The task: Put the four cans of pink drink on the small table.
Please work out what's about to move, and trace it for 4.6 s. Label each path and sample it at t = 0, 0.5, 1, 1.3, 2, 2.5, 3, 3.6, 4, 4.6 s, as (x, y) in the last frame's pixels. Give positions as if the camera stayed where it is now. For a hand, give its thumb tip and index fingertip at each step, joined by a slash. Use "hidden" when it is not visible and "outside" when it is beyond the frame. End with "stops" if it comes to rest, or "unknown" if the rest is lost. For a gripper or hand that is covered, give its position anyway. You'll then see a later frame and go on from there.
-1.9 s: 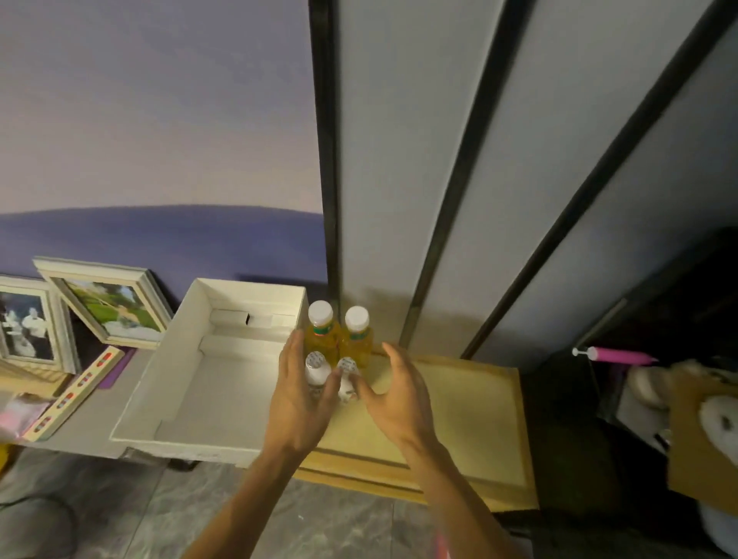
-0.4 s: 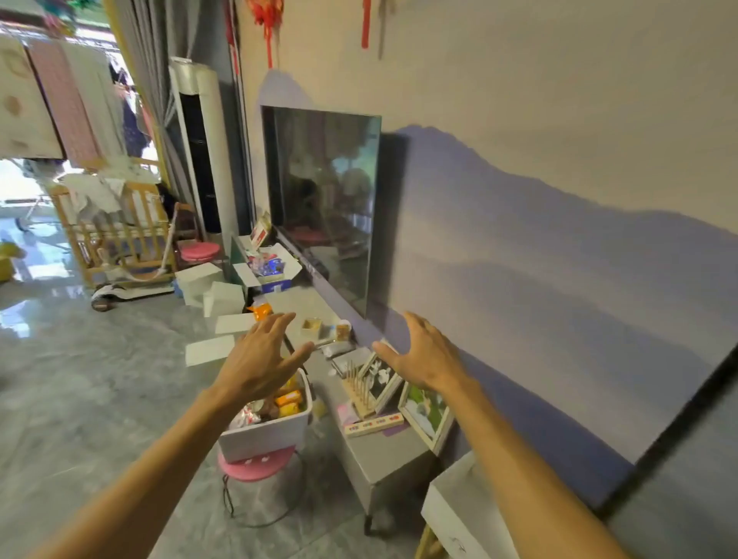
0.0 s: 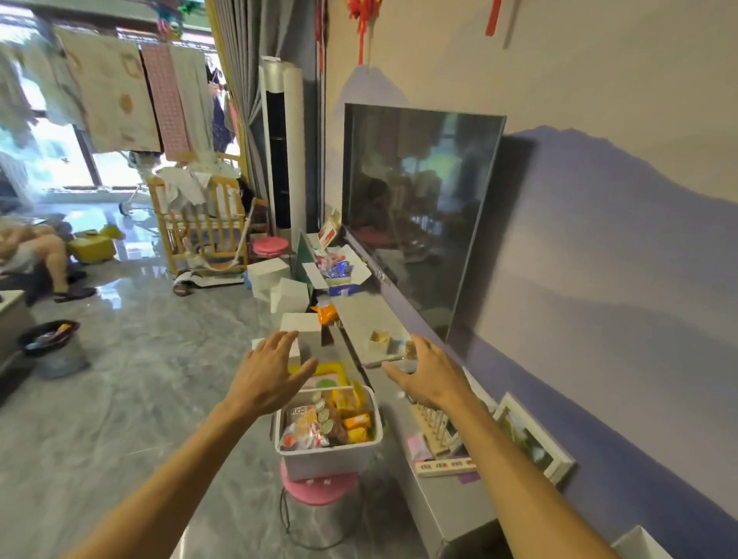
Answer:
four-pack of pink cans: (329, 422) (329, 422) (329, 422) (324, 421) (327, 399) (378, 292) (453, 332) outside outside outside
left hand: (320, 355)/(298, 329) (313, 350)/(297, 339) (323, 371)/(318, 355) (313, 406)/(324, 382) (313, 379)/(324, 367) (352, 275)/(360, 267) (420, 304)/(439, 292) outside outside outside
right hand: (383, 362)/(407, 340) (348, 345)/(367, 330) (329, 384)/(350, 371) (315, 420)/(341, 410) (328, 397)/(341, 391) (382, 290)/(400, 286) (456, 333)/(479, 332) outside outside outside

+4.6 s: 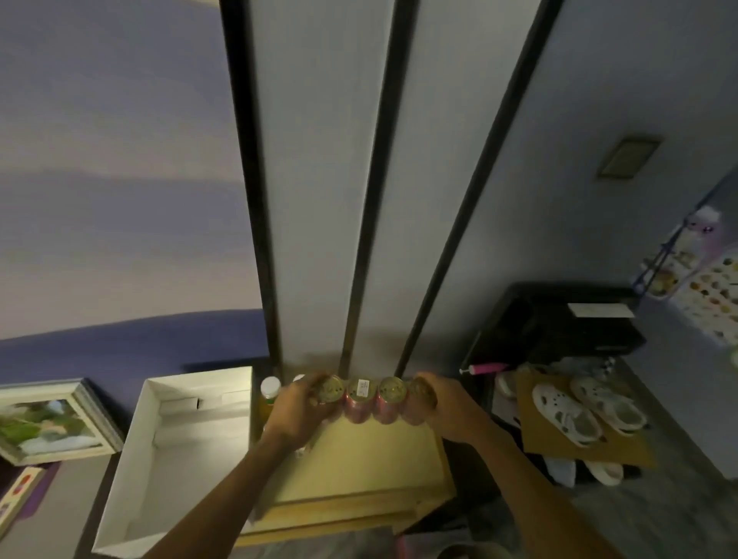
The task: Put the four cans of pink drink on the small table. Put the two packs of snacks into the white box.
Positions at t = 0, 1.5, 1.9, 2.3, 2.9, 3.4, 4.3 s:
four-pack of pink cans: (375, 399) (364, 411) stops
left hand: (340, 409)/(337, 379) (369, 349)/(350, 317) (349, 231)/(313, 183) (254, 209)/(228, 155) outside unknown
right hand: (411, 406)/(410, 386) (406, 349)/(423, 308) (455, 250)/(497, 204) (416, 231)/(479, 177) outside/(12, 223) unknown

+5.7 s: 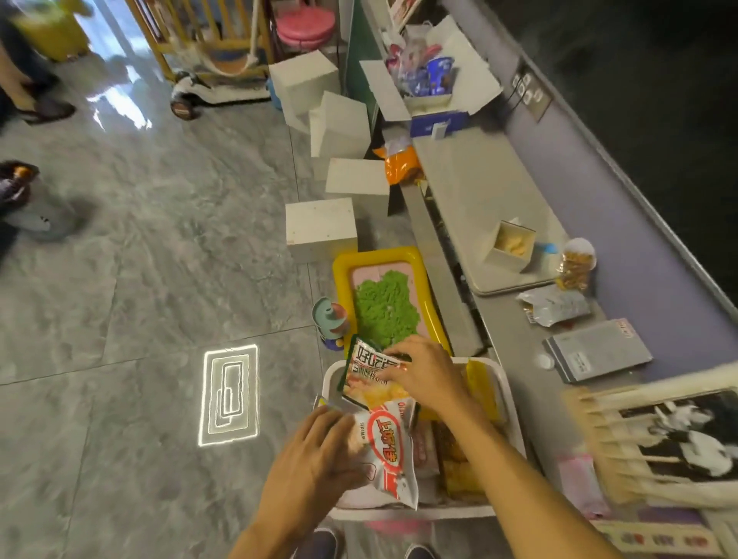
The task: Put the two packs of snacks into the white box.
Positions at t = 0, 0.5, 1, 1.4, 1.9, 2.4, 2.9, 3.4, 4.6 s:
white and red snack bag: (378, 449) (432, 320) hidden hidden hidden hidden outside outside outside
green-edged chip bag: (376, 377) (667, 264) hidden hidden hidden hidden outside hidden hidden
left hand: (369, 481)/(349, 424) (415, 394)/(385, 263) unknown
right hand: (376, 374)/(385, 350) outside unknown

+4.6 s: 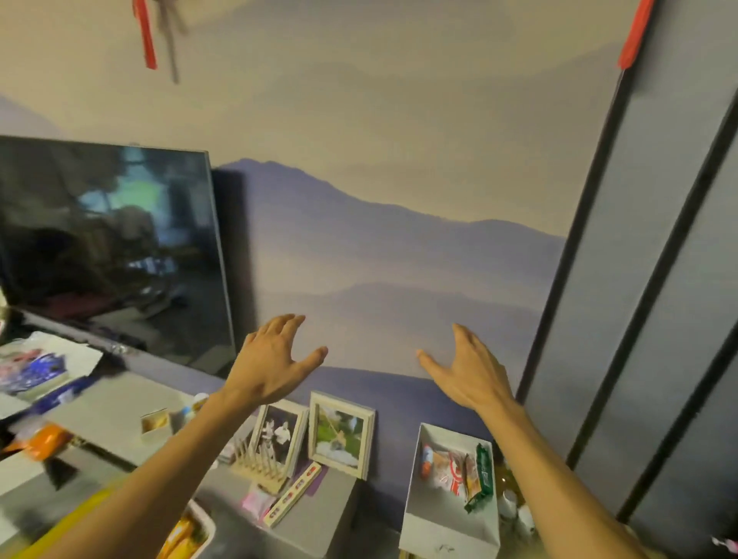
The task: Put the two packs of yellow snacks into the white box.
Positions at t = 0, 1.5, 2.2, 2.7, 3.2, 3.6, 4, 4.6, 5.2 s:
yellow snack pouch: (128, 534) (128, 534) (135, 516) (99, 437) (107, 332) (200, 322) (367, 364) (438, 418) (432, 472)
yellow snack pouch: (161, 509) (161, 509) (163, 498) (149, 411) (160, 325) (248, 324) (421, 376) (477, 431) (451, 483)
left hand: (326, 344)/(305, 312) (141, 529)/outside (148, 515)/(141, 515) (109, 453)/(103, 440) (108, 356)/(110, 341) (201, 346)/(204, 329) (364, 386)/(372, 374) (436, 440)/(438, 431) (434, 492)/(424, 477)
right hand: (419, 349)/(459, 318) (143, 512)/(159, 481) (162, 510)/(169, 494) (145, 425)/(148, 417) (156, 342)/(163, 338) (243, 337)/(255, 337) (410, 388)/(423, 389) (466, 435)/(476, 441) (443, 492)/(453, 492)

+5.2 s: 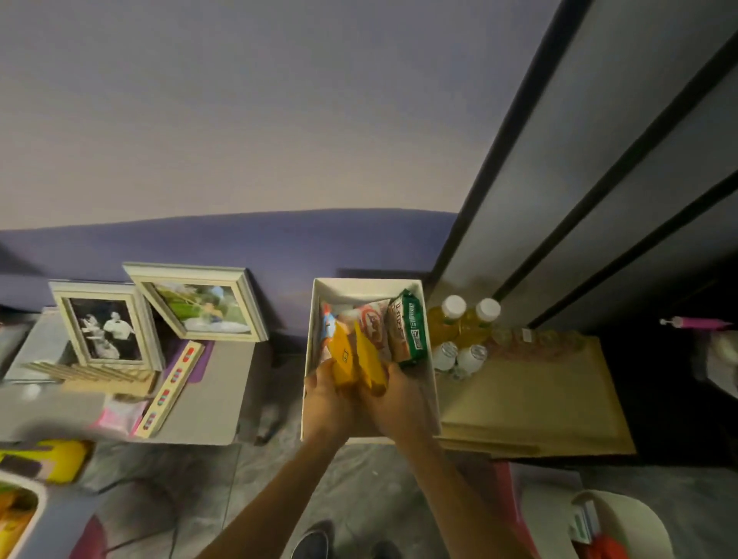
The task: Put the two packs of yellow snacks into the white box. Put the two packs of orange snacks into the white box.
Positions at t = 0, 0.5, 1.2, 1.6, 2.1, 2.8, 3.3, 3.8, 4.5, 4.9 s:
yellow snack pouch: (340, 355) (349, 366) stops
yellow snack pouch: (369, 360) (372, 364) (389, 368) stops
left hand: (346, 382)/(330, 360) (354, 386)/(341, 357) (173, 47)/outside unknown
right hand: (358, 377)/(373, 367) (357, 375)/(377, 347) (471, 75)/outside unknown

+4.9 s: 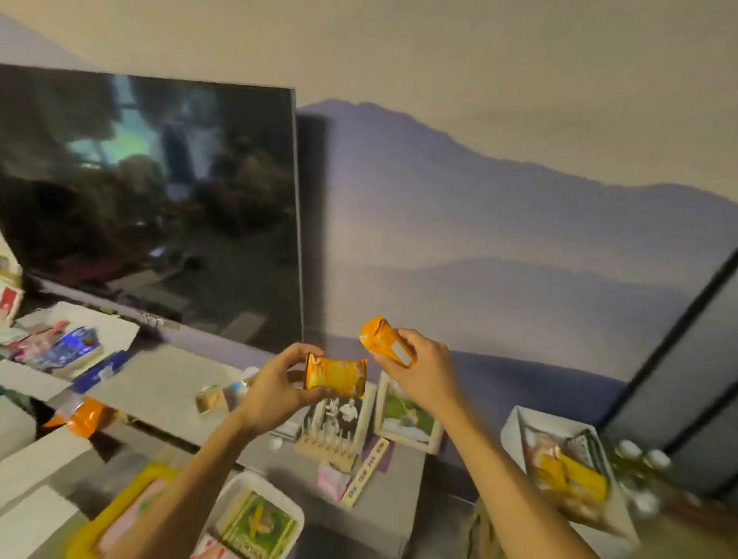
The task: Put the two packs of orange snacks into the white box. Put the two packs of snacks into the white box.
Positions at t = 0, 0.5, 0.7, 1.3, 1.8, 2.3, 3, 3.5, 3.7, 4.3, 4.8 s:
small orange snack pack: (336, 376) (578, 410) (603, 433) (573, 506) (586, 491) hidden hidden hidden hidden hidden hidden
small orange snack pack with white label: (386, 342) (647, 402) (666, 426) (590, 507) (615, 503) hidden hidden hidden hidden hidden hidden
left hand: (333, 391)/(324, 358) (561, 425)/(554, 395) (588, 451)/(582, 420) (568, 492)/(557, 489) (581, 443)/(562, 418) (593, 303)/(565, 274) (392, 382)/(350, 343) (147, 480)/(120, 460) (157, 515)/(133, 507) (246, 541)/(220, 545) outside/(220, 552)
right hand: (376, 354)/(389, 336) (624, 412)/(636, 402) (646, 433)/(657, 428) (580, 516)/(586, 496) (609, 455)/(626, 447) (691, 331)/outside (451, 374)/(477, 326) (206, 463)/(237, 405) (200, 498)/(230, 452) (247, 547)/(254, 499) outside/(253, 503)

